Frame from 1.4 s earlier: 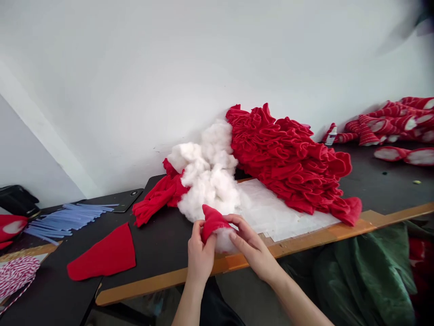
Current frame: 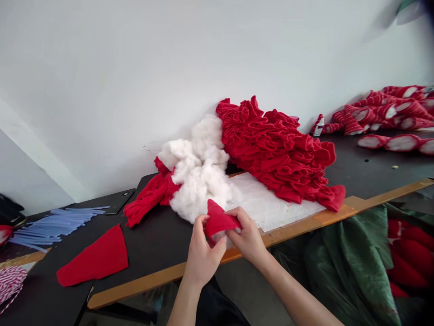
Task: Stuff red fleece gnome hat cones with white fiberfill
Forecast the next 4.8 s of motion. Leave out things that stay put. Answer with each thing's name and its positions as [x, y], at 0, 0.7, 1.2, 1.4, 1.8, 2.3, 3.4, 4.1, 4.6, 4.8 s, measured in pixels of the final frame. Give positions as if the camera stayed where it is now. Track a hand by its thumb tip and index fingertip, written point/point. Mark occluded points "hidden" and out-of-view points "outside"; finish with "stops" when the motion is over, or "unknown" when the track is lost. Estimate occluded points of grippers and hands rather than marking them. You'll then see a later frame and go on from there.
red fleece hat cone: [219, 222] [211, 223] [206, 232] [197, 228] [189, 227] [172, 222] [173, 230] [184, 228] [178, 236] [178, 239]
wispy white fiberfill tuft: hidden hidden hidden [213, 229] [206, 236] [245, 181] [241, 190] [245, 188] stops
left hand: [219, 235]/[212, 221] [210, 232]/[207, 222] [192, 226]/[208, 221] [201, 222]/[209, 219] [196, 224]/[195, 221] [175, 218]/[174, 213] [179, 228]/[179, 224] [188, 237]/[176, 228] [176, 252]/[173, 244] [179, 251]/[172, 247]
right hand: [232, 227]/[227, 217] [227, 232]/[219, 219] [225, 225]/[224, 219] [219, 238]/[216, 220] [202, 231]/[204, 237] [224, 193]/[222, 189] [238, 187]/[236, 187] [201, 234]/[191, 224] [195, 247]/[186, 247] [196, 251]/[187, 249]

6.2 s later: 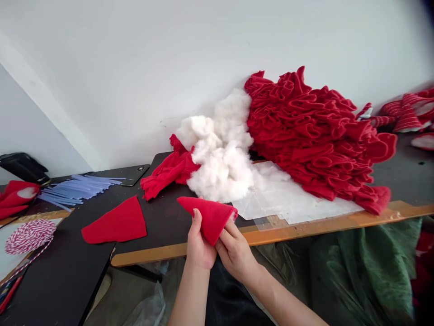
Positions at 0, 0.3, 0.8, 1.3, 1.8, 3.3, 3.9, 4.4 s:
red fleece hat cone: [210, 216] [213, 219] [212, 217] [211, 222] [214, 223] [219, 224] [220, 226] [207, 218]
left hand: [195, 208]/[202, 198] [205, 210]/[206, 204] [202, 209]/[205, 206] [206, 213]/[204, 208] [211, 214]/[209, 207] [228, 224]/[222, 212] [220, 224]/[218, 215] [211, 221]/[218, 213]
right hand: [216, 235]/[202, 226] [224, 224]/[217, 216] [220, 230]/[212, 226] [228, 238]/[213, 228] [228, 246]/[218, 231] [232, 235]/[220, 237] [245, 238]/[228, 227] [227, 238]/[216, 227]

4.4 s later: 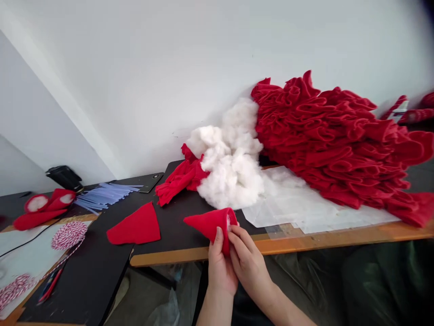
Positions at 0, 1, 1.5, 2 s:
red fleece hat cone: [214, 226] [201, 216] [208, 220] [188, 232]
left hand: [218, 229]/[225, 222] [204, 213]/[210, 209] [216, 225]/[216, 220] [179, 218]/[180, 216]
right hand: [234, 246]/[223, 235] [273, 190]/[274, 181] [228, 223]/[222, 216] [204, 222]/[206, 217]

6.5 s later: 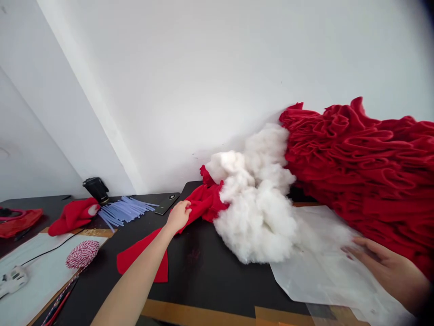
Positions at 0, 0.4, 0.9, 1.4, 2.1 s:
red fleece hat cone: [195, 206] [195, 203] [210, 253] [215, 256] [234, 285]
small white fiberfill wad: hidden hidden [295, 266] [265, 268] [226, 270]
left hand: [193, 209]/[193, 206] [190, 185]/[187, 184] [199, 239]/[194, 233] [210, 260]/[211, 264] [222, 268]/[225, 256]

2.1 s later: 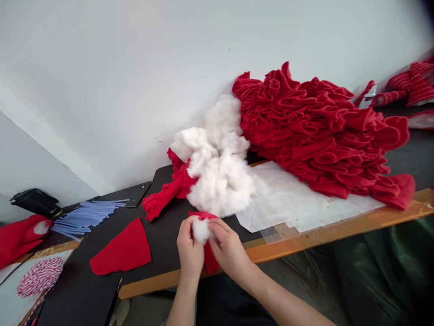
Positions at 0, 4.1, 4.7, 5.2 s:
red fleece hat cone: [209, 237] [219, 271] [224, 219] [233, 222]
large white fiberfill clump: hidden [226, 198] [238, 182] [333, 171]
left hand: [198, 229]/[200, 219] [191, 239]/[196, 229] [229, 189]/[228, 194] [234, 192]/[232, 190]

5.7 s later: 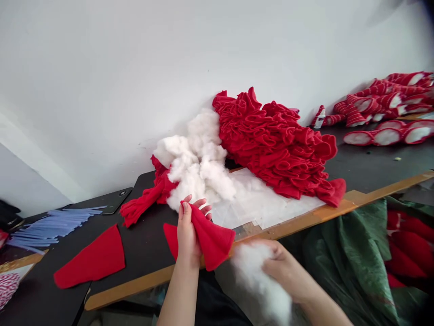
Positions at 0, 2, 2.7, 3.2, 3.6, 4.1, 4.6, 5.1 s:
red fleece hat cone: [212, 237] [183, 231] [222, 196] [214, 218] [206, 216] [204, 218] stops
large white fiberfill clump: [260, 279] hidden hidden [228, 223] [210, 230] [210, 231] [206, 235] [202, 240]
left hand: [189, 201]/[191, 197] [177, 219]/[180, 220] [221, 186]/[222, 190] [215, 205]/[221, 206] [208, 228]/[201, 222] [207, 234]/[201, 219] [195, 232]/[189, 222] [198, 238]/[191, 224]
right hand: [253, 258]/[247, 253] [195, 237]/[182, 233] [248, 195]/[252, 204] [228, 223]/[223, 207] [214, 226]/[216, 226] [217, 223]/[218, 218] [217, 228]/[209, 220] [217, 230]/[211, 224]

